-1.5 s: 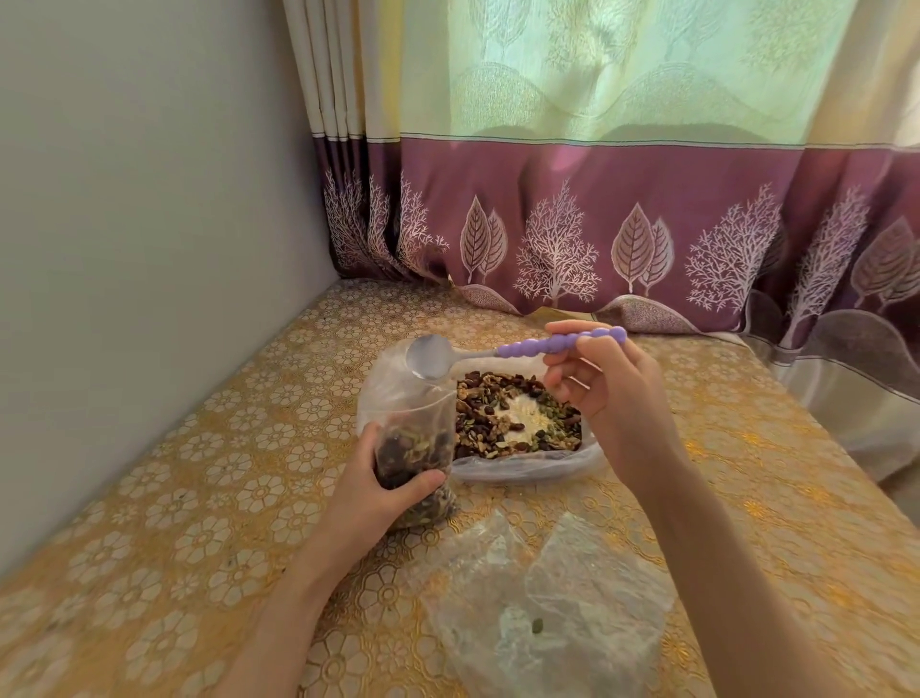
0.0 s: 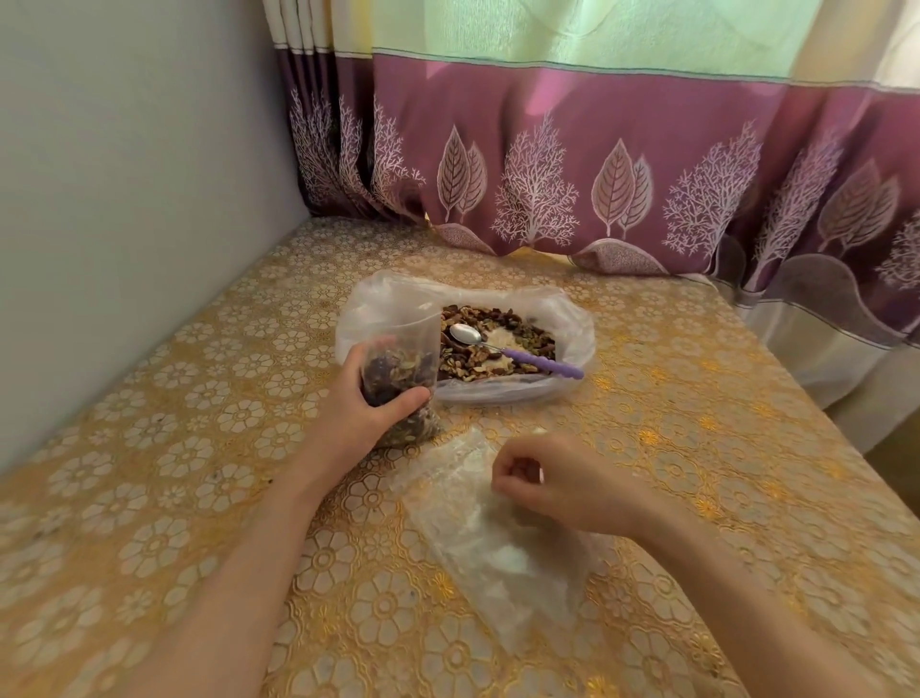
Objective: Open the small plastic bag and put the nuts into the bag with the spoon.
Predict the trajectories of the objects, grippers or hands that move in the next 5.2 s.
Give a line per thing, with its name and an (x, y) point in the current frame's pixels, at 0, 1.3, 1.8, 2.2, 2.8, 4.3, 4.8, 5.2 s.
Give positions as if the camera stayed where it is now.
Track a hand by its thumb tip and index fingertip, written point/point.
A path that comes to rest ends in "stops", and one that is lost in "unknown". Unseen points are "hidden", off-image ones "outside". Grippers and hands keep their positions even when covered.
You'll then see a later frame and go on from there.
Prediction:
metal spoon with purple handle: (515, 354) (518, 337) (524, 312) (518, 322) (496, 273) (560, 304) (554, 328) (517, 334)
small zip bag full of nuts: (401, 381) (380, 367) (378, 368) (380, 366) (382, 365) (375, 364) stops
left hand: (431, 392)/(406, 340) (410, 362)/(385, 332) (404, 366)/(386, 333) (407, 370)/(384, 331) (410, 380)/(387, 330) (387, 349)/(374, 335) stops
right hand: (491, 480)/(491, 491) (573, 333)/(571, 332) (560, 282)/(546, 297) (556, 308)/(532, 323) (558, 265)/(538, 269) (605, 269)/(590, 279) (598, 287)/(579, 305) (564, 313)/(547, 323)

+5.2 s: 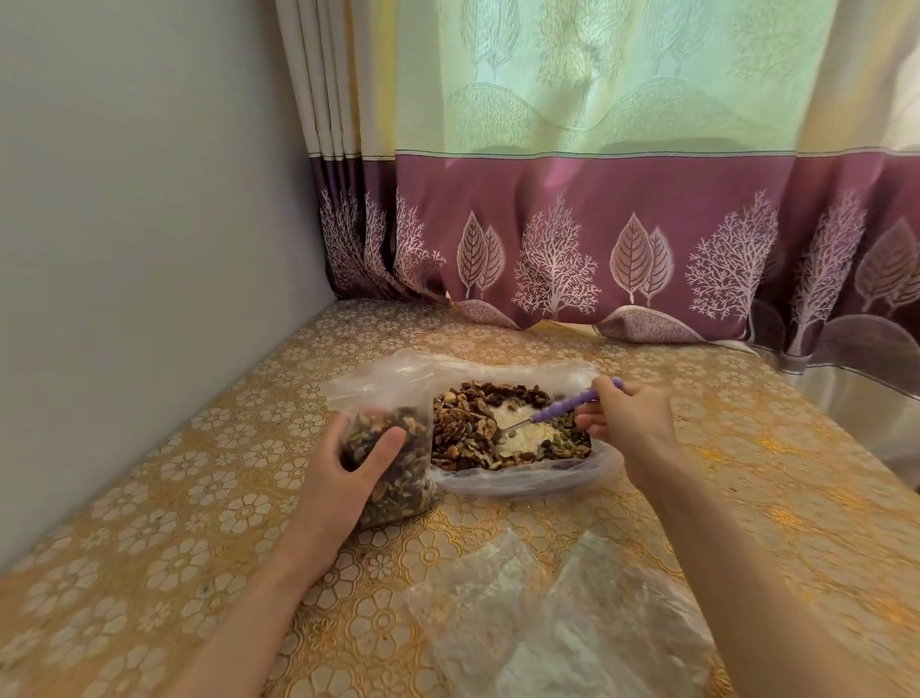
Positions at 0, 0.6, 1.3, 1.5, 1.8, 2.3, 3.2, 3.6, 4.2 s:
metal spoon with purple handle: (545, 413) (542, 382) (442, 338) (455, 332) (541, 363) (544, 397) (530, 367) (462, 339) (491, 325)
right hand: (596, 390)/(578, 401) (604, 366)/(589, 375) (528, 313)/(509, 320) (541, 312)/(522, 317) (607, 337)/(592, 350) (592, 361)/(580, 373) (598, 353)/(579, 364) (547, 310)/(521, 330) (586, 316)/(564, 319)

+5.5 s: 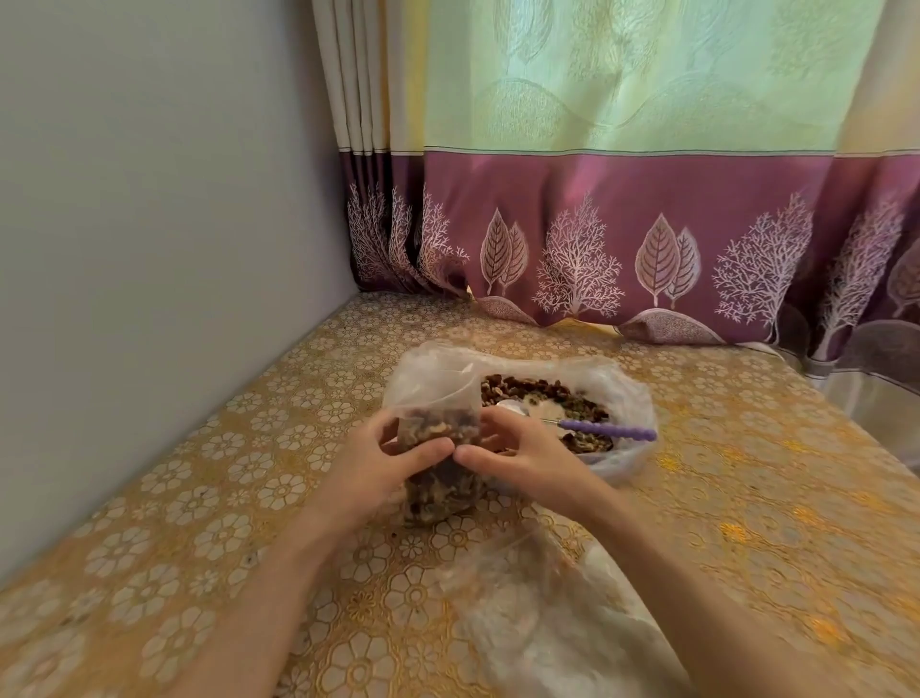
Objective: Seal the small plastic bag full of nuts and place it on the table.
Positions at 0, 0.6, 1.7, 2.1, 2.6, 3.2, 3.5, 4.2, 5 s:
small zip bag full of nuts: (438, 449) (429, 465) (417, 454) (422, 460) (422, 460) (422, 461) (420, 461) (418, 463) (416, 468)
left hand: (454, 447)/(444, 411) (435, 430)/(442, 411) (385, 403)/(390, 393) (390, 401)/(402, 395) (396, 406)/(401, 405) (406, 402)/(412, 400) (418, 409)/(418, 414) (428, 415)/(432, 414) (441, 423)/(448, 415)
right hand: (452, 449)/(447, 421) (456, 413)/(442, 411) (485, 391)/(476, 400) (477, 393)/(473, 402) (477, 397)/(472, 404) (468, 400)/(464, 408) (460, 409)/(454, 408) (453, 413)/(446, 415) (443, 415)/(440, 417)

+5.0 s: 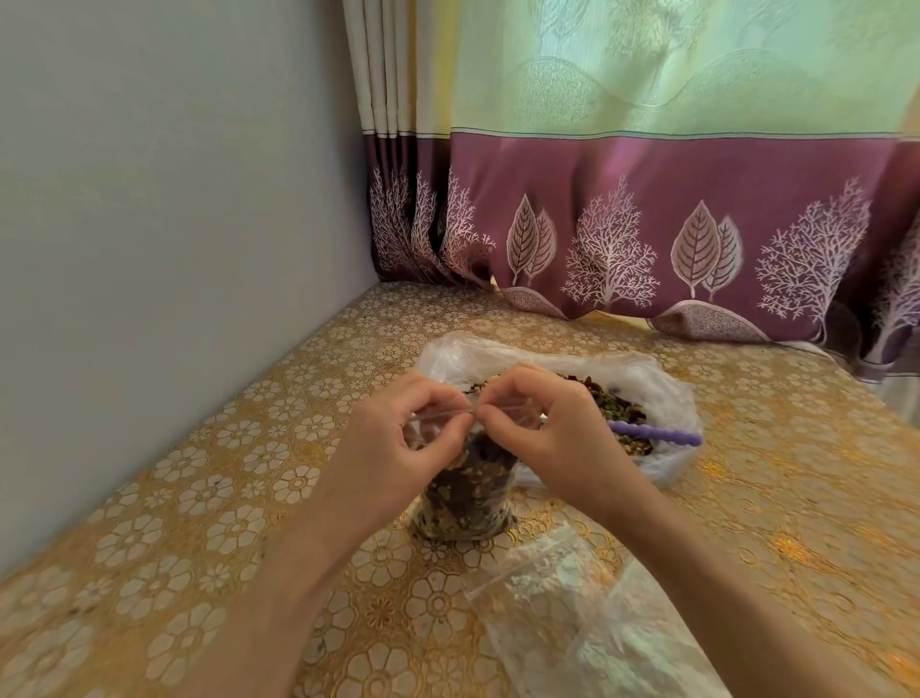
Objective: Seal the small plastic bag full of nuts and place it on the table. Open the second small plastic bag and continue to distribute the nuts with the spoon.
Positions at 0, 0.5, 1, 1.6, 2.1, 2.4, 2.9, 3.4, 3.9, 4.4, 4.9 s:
small zip bag full of nuts: (466, 475) (472, 474) (482, 466) (421, 413) (333, 406) (337, 416) (331, 431) stops
small clear zip bag: (536, 602) (536, 602) (536, 602) (536, 602) (536, 602) (536, 602) (563, 627) (481, 423) (482, 428) (487, 422) (496, 430)
left hand: (470, 418)/(478, 410) (443, 414)/(447, 418) (420, 400)/(403, 413) (407, 431)/(404, 391) (312, 395)/(295, 390) (324, 391)/(300, 367) (539, 578)/(505, 536) (409, 377)/(409, 379) (489, 410)/(479, 404) (514, 441)/(487, 402) (503, 423)/(503, 404)
right hand: (472, 410)/(469, 412) (486, 403)/(491, 410) (506, 391)/(514, 396) (510, 419)/(500, 389) (485, 471)/(474, 426) (490, 420)/(474, 399) (564, 484)/(550, 478) (576, 472)/(560, 470) (508, 401)/(477, 397) (480, 403)/(480, 422) (485, 401)/(491, 422)

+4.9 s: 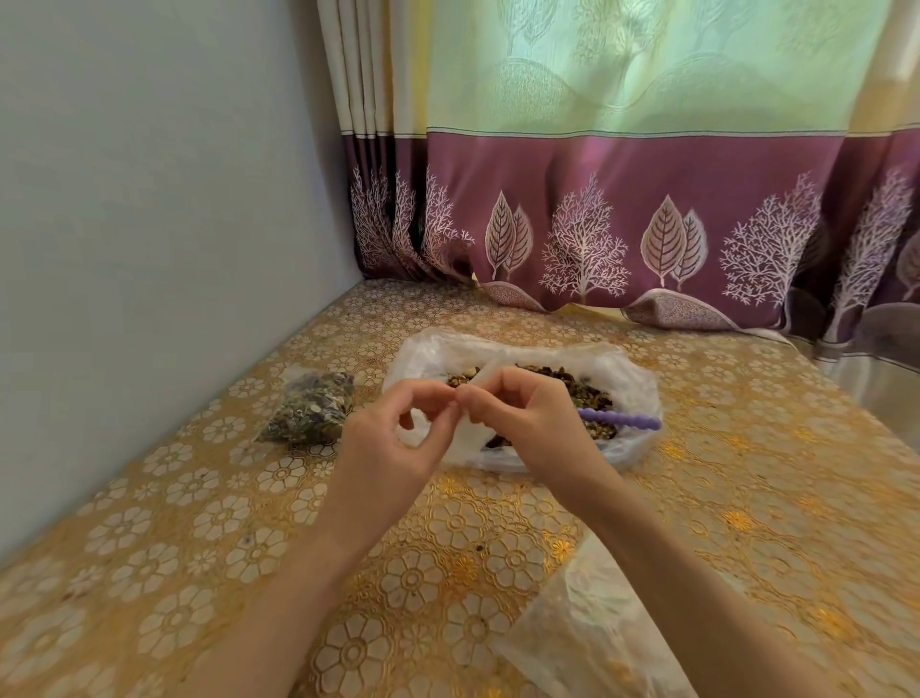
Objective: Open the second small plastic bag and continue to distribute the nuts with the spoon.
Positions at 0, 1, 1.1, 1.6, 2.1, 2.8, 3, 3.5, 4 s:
small clear zip bag: (463, 417) (454, 405) (452, 405) (449, 385) (474, 386) (451, 405) (450, 406) (449, 412) (440, 428)
left hand: (467, 410)/(467, 393) (446, 396)/(456, 399) (444, 397)/(455, 398) (407, 375)/(413, 369) (387, 354)/(388, 350) (386, 380)/(393, 383) (392, 379)/(398, 391) (406, 369)/(374, 338) (507, 491)/(467, 361)
right hand: (452, 391)/(458, 410) (446, 400)/(442, 413) (446, 401)/(443, 413) (490, 395)/(500, 418) (510, 381)/(502, 368) (512, 380)/(522, 388) (489, 396)/(488, 379) (498, 417)/(490, 368) (471, 447)/(463, 405)

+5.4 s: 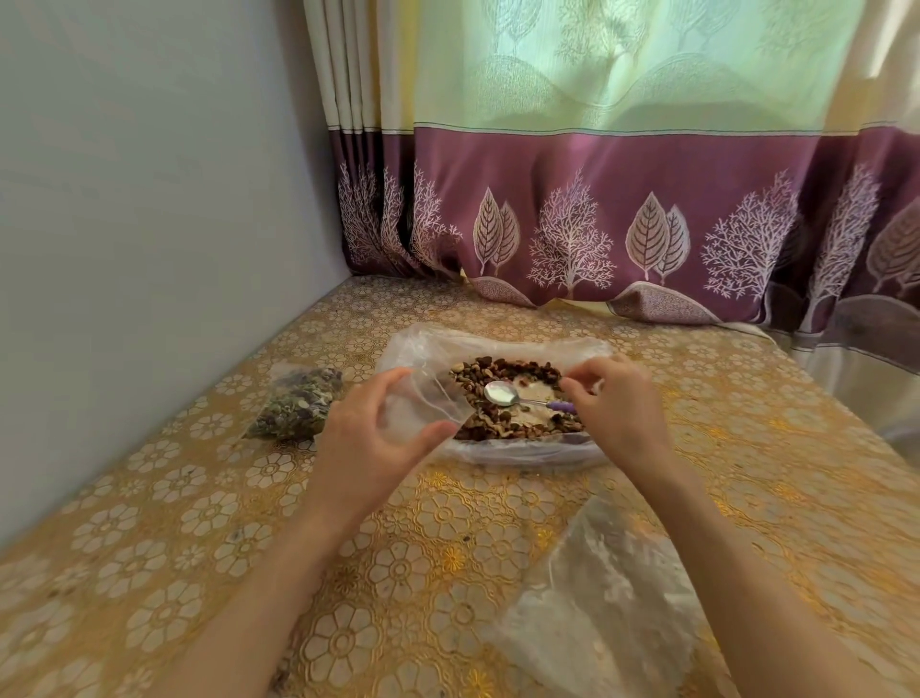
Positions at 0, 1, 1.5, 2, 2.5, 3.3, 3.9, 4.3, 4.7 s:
metal spoon with purple handle: (558, 404) (585, 376) (640, 379) (623, 393) (602, 396) (488, 353) (575, 337) (601, 373) (549, 390)
small clear zip bag: (413, 414) (412, 414) (420, 413) (425, 415) (428, 417) (401, 428) (369, 416) (376, 415) (413, 427)
left hand: (466, 427)/(422, 366) (464, 431)/(416, 367) (462, 437)/(422, 369) (466, 433)/(425, 371) (477, 433)/(429, 372) (447, 400)/(405, 367) (386, 366)/(367, 338) (390, 362)/(383, 340) (444, 398)/(419, 350)
right hand: (562, 376)/(564, 376) (625, 341)/(613, 361) (701, 337)/(672, 352) (663, 345)/(641, 377) (656, 359)/(632, 382) (555, 308)/(528, 336) (640, 304)/(608, 327) (646, 329)/(624, 354) (600, 356)/(576, 380)

